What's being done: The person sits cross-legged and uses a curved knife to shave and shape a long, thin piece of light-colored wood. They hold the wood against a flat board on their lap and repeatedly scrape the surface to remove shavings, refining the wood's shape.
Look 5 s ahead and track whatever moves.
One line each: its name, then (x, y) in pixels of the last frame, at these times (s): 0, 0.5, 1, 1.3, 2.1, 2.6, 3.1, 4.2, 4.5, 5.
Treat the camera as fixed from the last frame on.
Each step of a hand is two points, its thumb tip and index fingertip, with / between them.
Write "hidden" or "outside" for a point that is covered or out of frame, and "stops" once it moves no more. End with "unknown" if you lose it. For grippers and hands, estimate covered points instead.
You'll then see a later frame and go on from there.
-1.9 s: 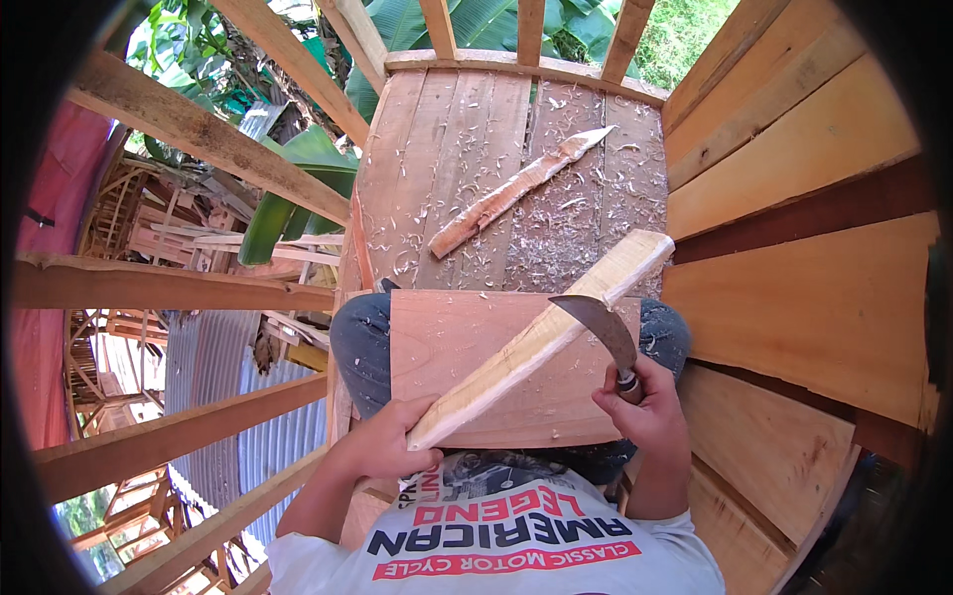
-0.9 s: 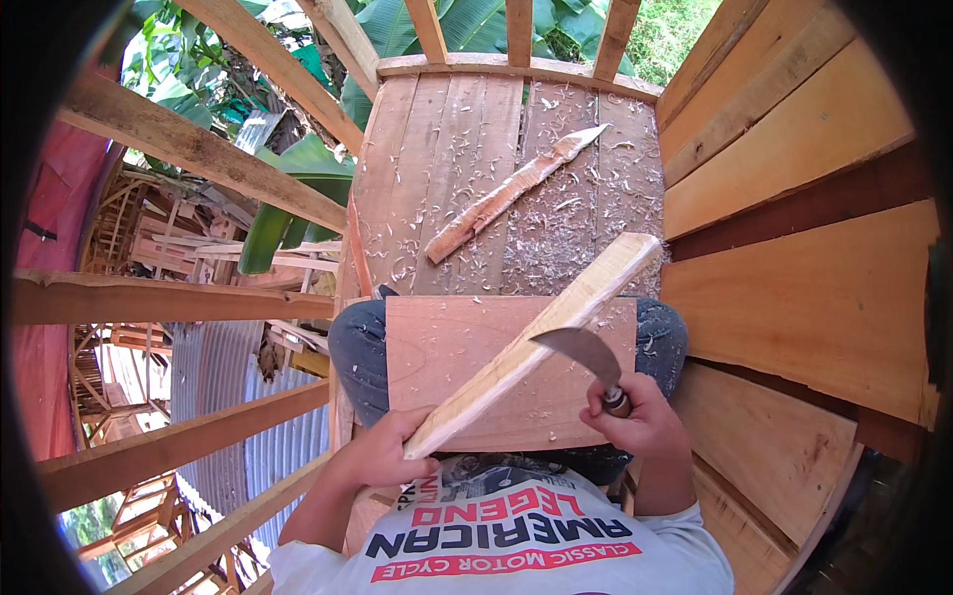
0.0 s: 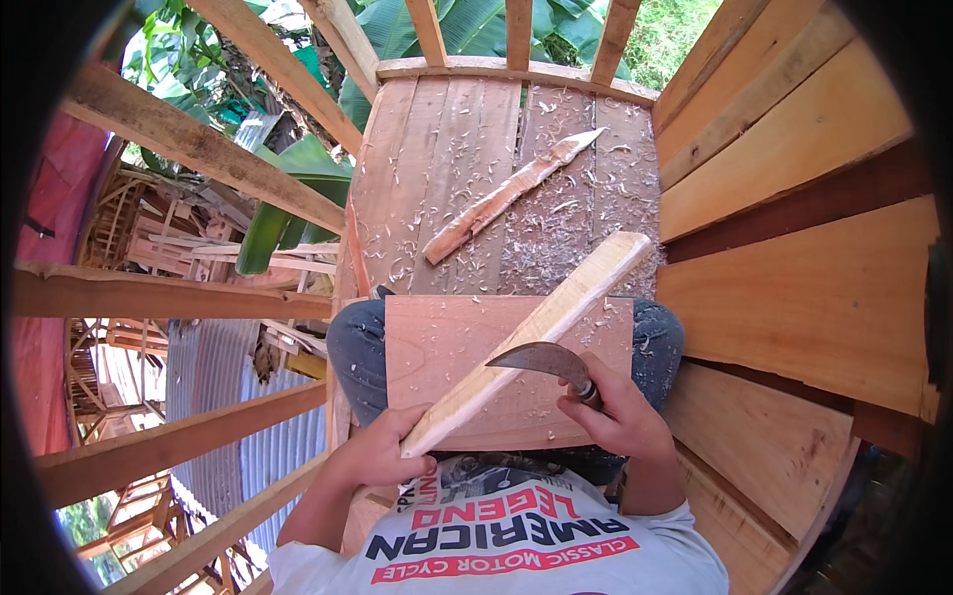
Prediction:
long pale wooden slat: (527, 342) (488, 422) (496, 423) (491, 424) (501, 416) (500, 414) (501, 419) (512, 414) (517, 420) (518, 428)
curved knife with dark handle: (554, 360) (509, 381) (539, 360) (517, 384) (531, 371) (513, 388) (587, 312) (574, 328) (548, 371) (571, 349)
left hand: (430, 465)/(445, 418) (436, 513)/(433, 502) (443, 505)/(441, 498) (439, 508)/(438, 499) (447, 505)/(440, 497) (448, 501)/(443, 494) (447, 502)/(446, 494) (447, 507)/(463, 490) (455, 507)/(469, 487) (456, 508)/(469, 482)
right hand: (564, 396)/(574, 385) (522, 407)/(547, 409) (557, 379)/(579, 383) (534, 397)/(568, 400) (538, 386)/(578, 389) (519, 401)/(562, 400) (582, 334)/(612, 353) (563, 365)/(603, 374) (551, 390)/(594, 398) (553, 383)/(593, 393)

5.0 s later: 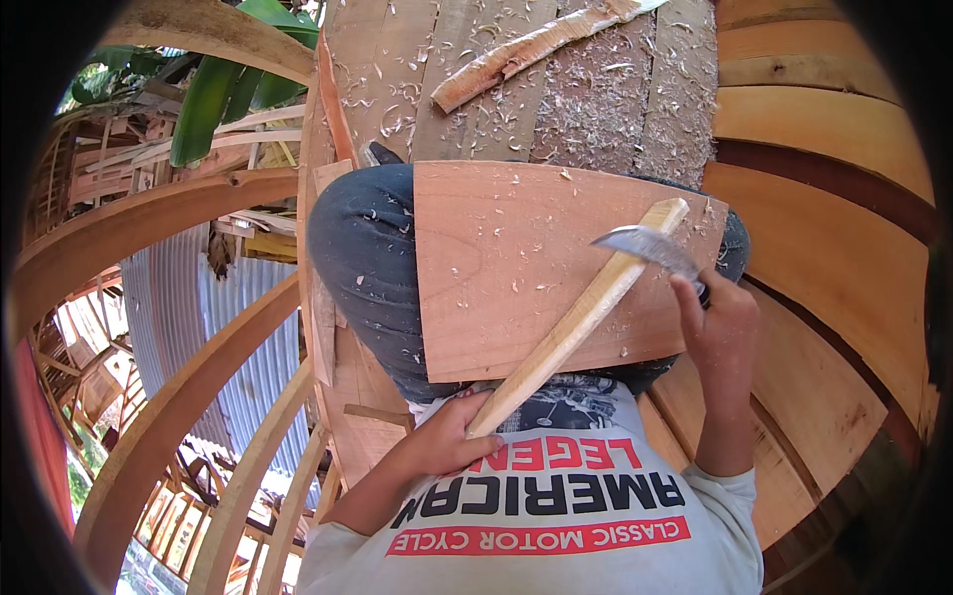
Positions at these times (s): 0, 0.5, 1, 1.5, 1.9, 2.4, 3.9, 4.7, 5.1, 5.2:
long pale wooden slat: (569, 333) (569, 326) (564, 323) (556, 328) (559, 328) (551, 322) (563, 326) stops
curved knife with dark handle: (658, 250) (739, 242) (640, 283) (621, 297) (638, 288) (606, 312) (635, 309) (640, 295) (638, 289) (635, 283)
left hand: (503, 442)/(507, 402) (499, 443)/(497, 403) (500, 435)/(487, 388) (489, 437)/(481, 397) (492, 440)/(478, 402) (495, 439)/(456, 403) stops
right hand: (640, 293)/(674, 306) (733, 274)/(735, 303) (648, 300)/(692, 312) (645, 313)/(677, 323) (655, 307)/(685, 319) (623, 329)/(660, 338) (650, 318)/(682, 328) (652, 314)/(688, 329) (669, 293)/(697, 310) (648, 303)/(682, 314)

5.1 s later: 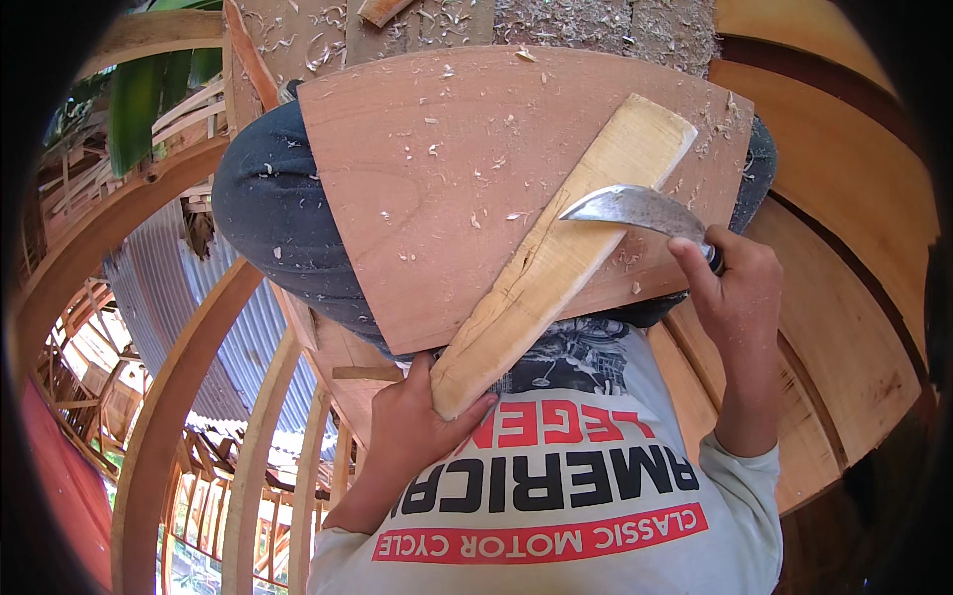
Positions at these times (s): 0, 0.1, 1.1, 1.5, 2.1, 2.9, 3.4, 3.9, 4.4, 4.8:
long pale wooden slat: (558, 260) (553, 257) (512, 273) (500, 263) (496, 266) (507, 266) (508, 266) (518, 258) (670, 186) (744, 209)
curved knife with dark handle: (649, 210) (645, 202) (633, 178) (609, 160) (614, 151) (565, 211) (652, 114) (690, 154) (838, 163) (880, 188)
left hand: (484, 401)/(441, 365) (483, 400)/(440, 364) (464, 410)/(450, 397) (445, 399)/(445, 393) (444, 394)/(441, 390) (452, 395)/(451, 394) (445, 394)/(448, 389) (478, 410)/(466, 379) (570, 352)/(510, 328) (679, 369)/(651, 303)
right hand: (691, 218)/(723, 237) (665, 231)/(705, 241) (661, 217)/(706, 232) (630, 196)/(678, 202) (644, 190)/(683, 196) (601, 235)/(655, 226) (685, 162)/(706, 182) (704, 195)/(674, 216) (771, 192)/(744, 177) (829, 219)/(805, 224)

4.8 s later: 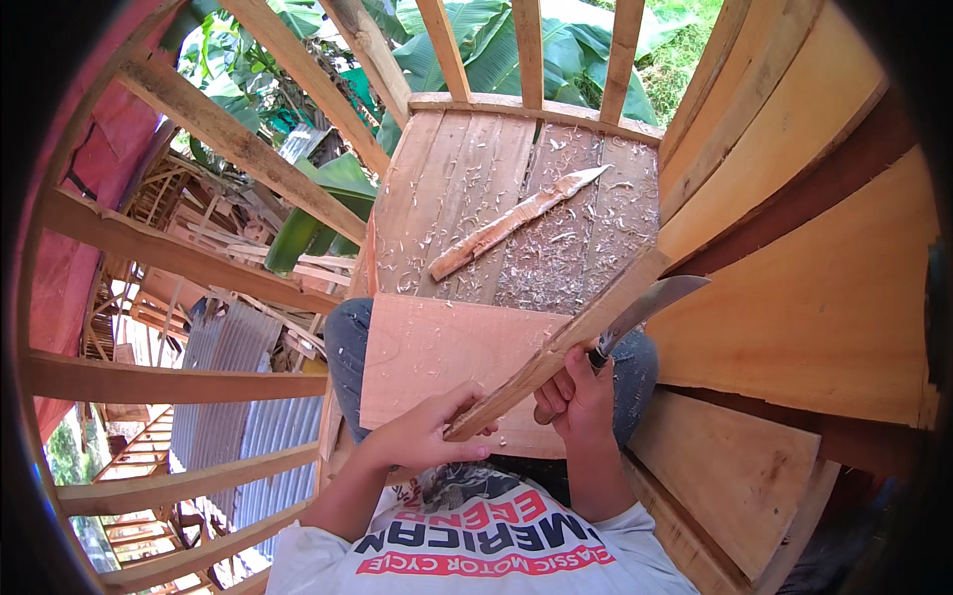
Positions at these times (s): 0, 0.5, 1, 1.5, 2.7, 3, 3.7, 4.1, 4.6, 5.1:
long pale wooden slat: (542, 364) (532, 348) (520, 359) (440, 352) (489, 338) (472, 343) (463, 367) (448, 360) (470, 381) (466, 375)
curved knife with dark handle: (640, 308) (604, 342) (558, 352) (619, 288) (558, 347) (522, 341) (619, 251) (509, 312) (660, 215) (548, 303)
left hand: (492, 449)/(489, 418) (496, 411)/(492, 417) (475, 424)/(485, 417) (420, 418)/(424, 428) (456, 424)/(473, 417) (453, 418)/(454, 423) (435, 446)/(443, 443) (432, 429)/(435, 431) (429, 449)/(435, 450) (439, 441)/(445, 444)
right hand: (571, 343)/(562, 354) (557, 353)/(560, 379) (577, 332)/(591, 353) (598, 302)/(614, 331) (532, 357)/(547, 382) (544, 349)/(555, 354) (616, 279)/(626, 295) (550, 320)/(555, 319) (651, 251)/(655, 267) (597, 311)/(603, 314)

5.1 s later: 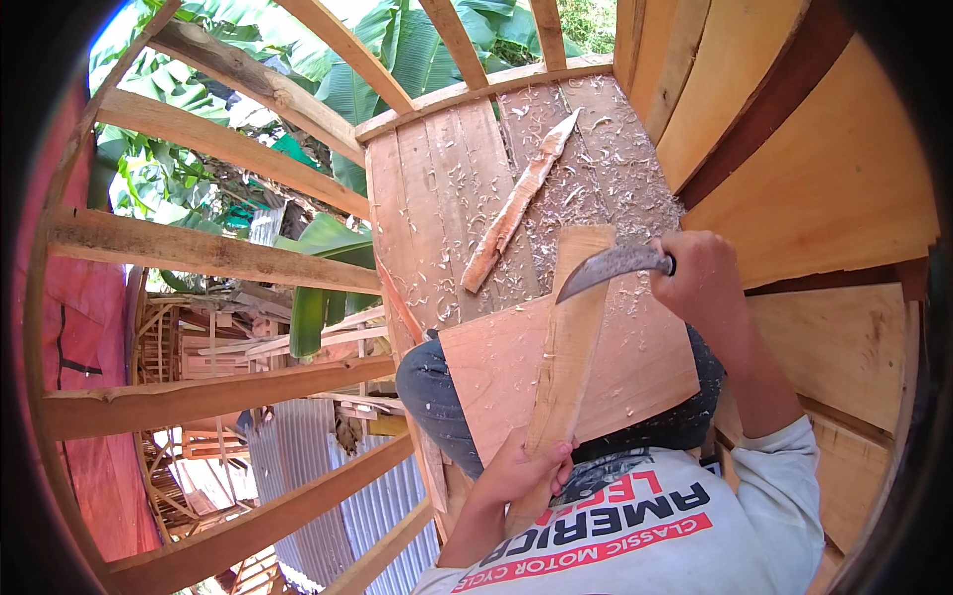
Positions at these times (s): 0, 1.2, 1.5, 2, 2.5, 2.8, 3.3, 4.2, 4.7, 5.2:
long pale wooden slat: (563, 372) (549, 368) (563, 362) (542, 369) (560, 374) (540, 374) (557, 371) (558, 366) (555, 367) (595, 380)
curved knife with dark handle: (612, 265) (582, 333) (593, 305) (622, 275) (596, 305) (676, 255) (569, 337) (575, 351) (642, 268) (721, 182)
left hand: (569, 448)/(573, 448) (567, 465)/(542, 433) (565, 462)/(567, 420) (539, 474)/(549, 436) (551, 488)/(567, 451) (539, 481)/(553, 443) (558, 471)/(561, 435) (554, 460)/(564, 426) (551, 467)/(560, 434) (574, 479)/(577, 443)
right hand: (662, 252)/(668, 252) (629, 300)/(636, 299) (641, 282)/(648, 277) (657, 269)/(666, 271) (658, 262)/(668, 268) (689, 271)/(699, 278) (618, 307)/(627, 306) (614, 319)/(624, 317) (663, 273)/(673, 279) (710, 216)/(720, 233)

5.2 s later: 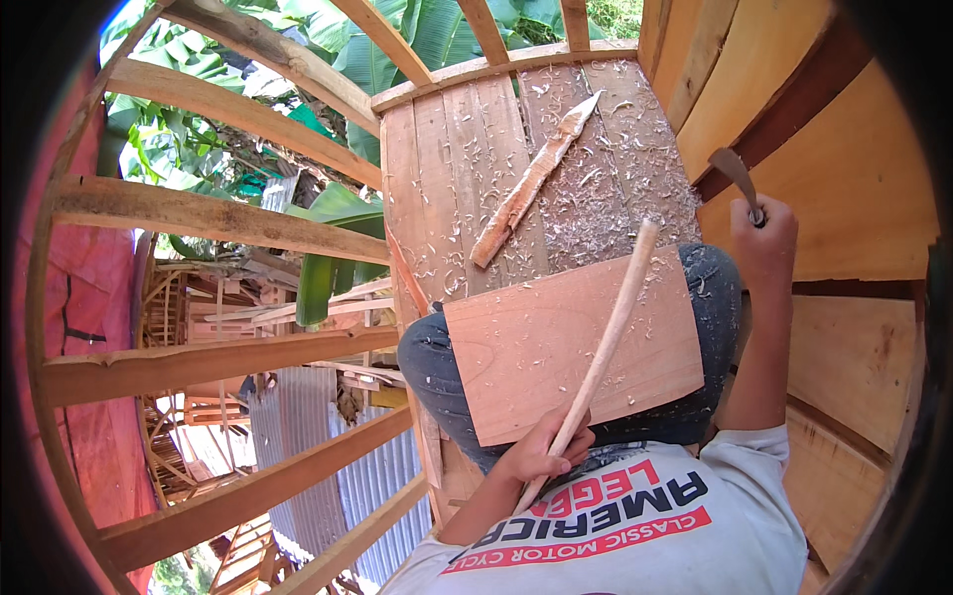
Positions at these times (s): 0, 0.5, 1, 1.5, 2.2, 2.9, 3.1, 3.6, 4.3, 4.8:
long pale wooden slat: (599, 366) (595, 358) (581, 364) (578, 360) (585, 354) (541, 342) (559, 348) (659, 389) (569, 348) (583, 354)
curved knife with dark handle: (740, 176) (645, 280) (731, 221) (620, 309) (632, 283) (615, 293) (603, 289) (737, 119) (617, 264) (620, 291)
left hand: (570, 466)/(576, 429) (577, 463)/(585, 415) (570, 467)/(577, 417) (575, 464)/(565, 423) (577, 459)/(577, 414) (550, 439)/(533, 375) (559, 442)/(542, 379) (578, 466)/(578, 406) (563, 449)/(558, 384) (566, 454)/(563, 384)
right hand: (727, 208)/(736, 227) (688, 269)/(698, 262) (732, 236)/(743, 254) (668, 290)/(678, 287) (675, 261)/(688, 256) (652, 287)/(660, 285) (647, 283)/(654, 281) (722, 172)/(729, 189) (655, 247)/(666, 247) (657, 273)/(671, 272)

